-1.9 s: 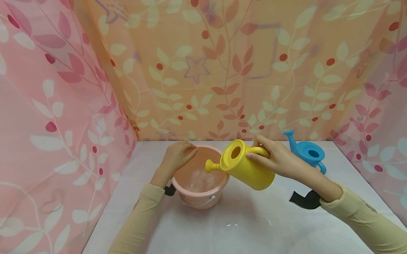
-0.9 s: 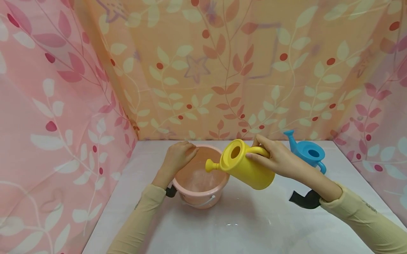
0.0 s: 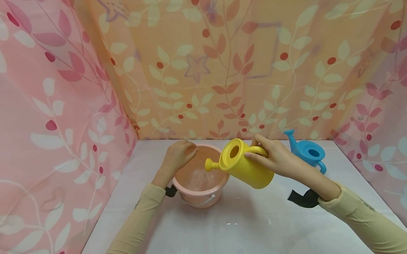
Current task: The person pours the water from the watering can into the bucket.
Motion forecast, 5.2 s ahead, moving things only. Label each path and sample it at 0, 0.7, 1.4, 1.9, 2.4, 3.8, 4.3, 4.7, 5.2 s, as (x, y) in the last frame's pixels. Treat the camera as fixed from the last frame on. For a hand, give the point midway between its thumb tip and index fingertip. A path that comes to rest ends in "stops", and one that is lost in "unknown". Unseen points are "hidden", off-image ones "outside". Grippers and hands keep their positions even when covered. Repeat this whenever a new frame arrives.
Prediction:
right hand: (250, 156) (249, 156) (248, 154) (247, 152) (245, 150) (241, 148) stops

